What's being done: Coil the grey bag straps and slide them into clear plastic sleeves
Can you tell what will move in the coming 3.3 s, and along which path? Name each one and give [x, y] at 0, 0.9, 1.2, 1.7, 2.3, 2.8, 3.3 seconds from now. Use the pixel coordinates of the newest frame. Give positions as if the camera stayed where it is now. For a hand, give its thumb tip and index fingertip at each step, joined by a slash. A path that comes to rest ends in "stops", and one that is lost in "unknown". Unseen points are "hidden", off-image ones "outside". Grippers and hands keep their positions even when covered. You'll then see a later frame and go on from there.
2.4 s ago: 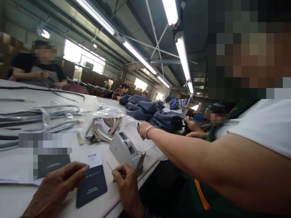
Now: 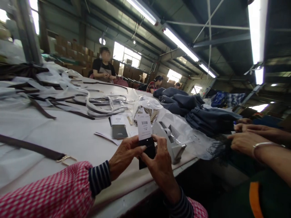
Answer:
black hang tag with white barcode label: [146, 148] [145, 158] [145, 157] [153, 150] [141, 153] [144, 164] [139, 164]
thin tag fastener string: hidden hidden hidden hidden [160, 141] [165, 175] [163, 176]
left hand: [148, 145]/[152, 138] [148, 149]/[150, 147] [149, 145]/[151, 142] [152, 147]/[148, 145] [147, 141]/[142, 147] [151, 158]/[152, 159] [148, 154]/[143, 157]
right hand: [142, 150]/[150, 136] [148, 143]/[147, 137] [155, 142]/[161, 134] [151, 152]/[152, 153] [163, 143]/[159, 138] [155, 144]/[156, 136] [149, 148]/[151, 154]

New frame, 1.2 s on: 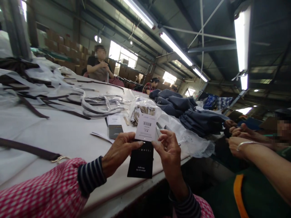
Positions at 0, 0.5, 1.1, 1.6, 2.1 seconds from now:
black hang tag with white barcode label: [142, 156] [149, 148] [138, 151] [141, 161] [137, 162]
thin tag fastener string: hidden hidden [156, 140] [161, 170] [159, 171]
left hand: [146, 143]/[148, 141] [149, 145]/[145, 143] [145, 140]/[140, 145] [148, 155]/[149, 156] [146, 151]/[141, 155]
right hand: [152, 141]/[158, 133] [148, 150]/[149, 151] [159, 141]/[155, 137] [152, 143]/[153, 135] [147, 146]/[148, 151]

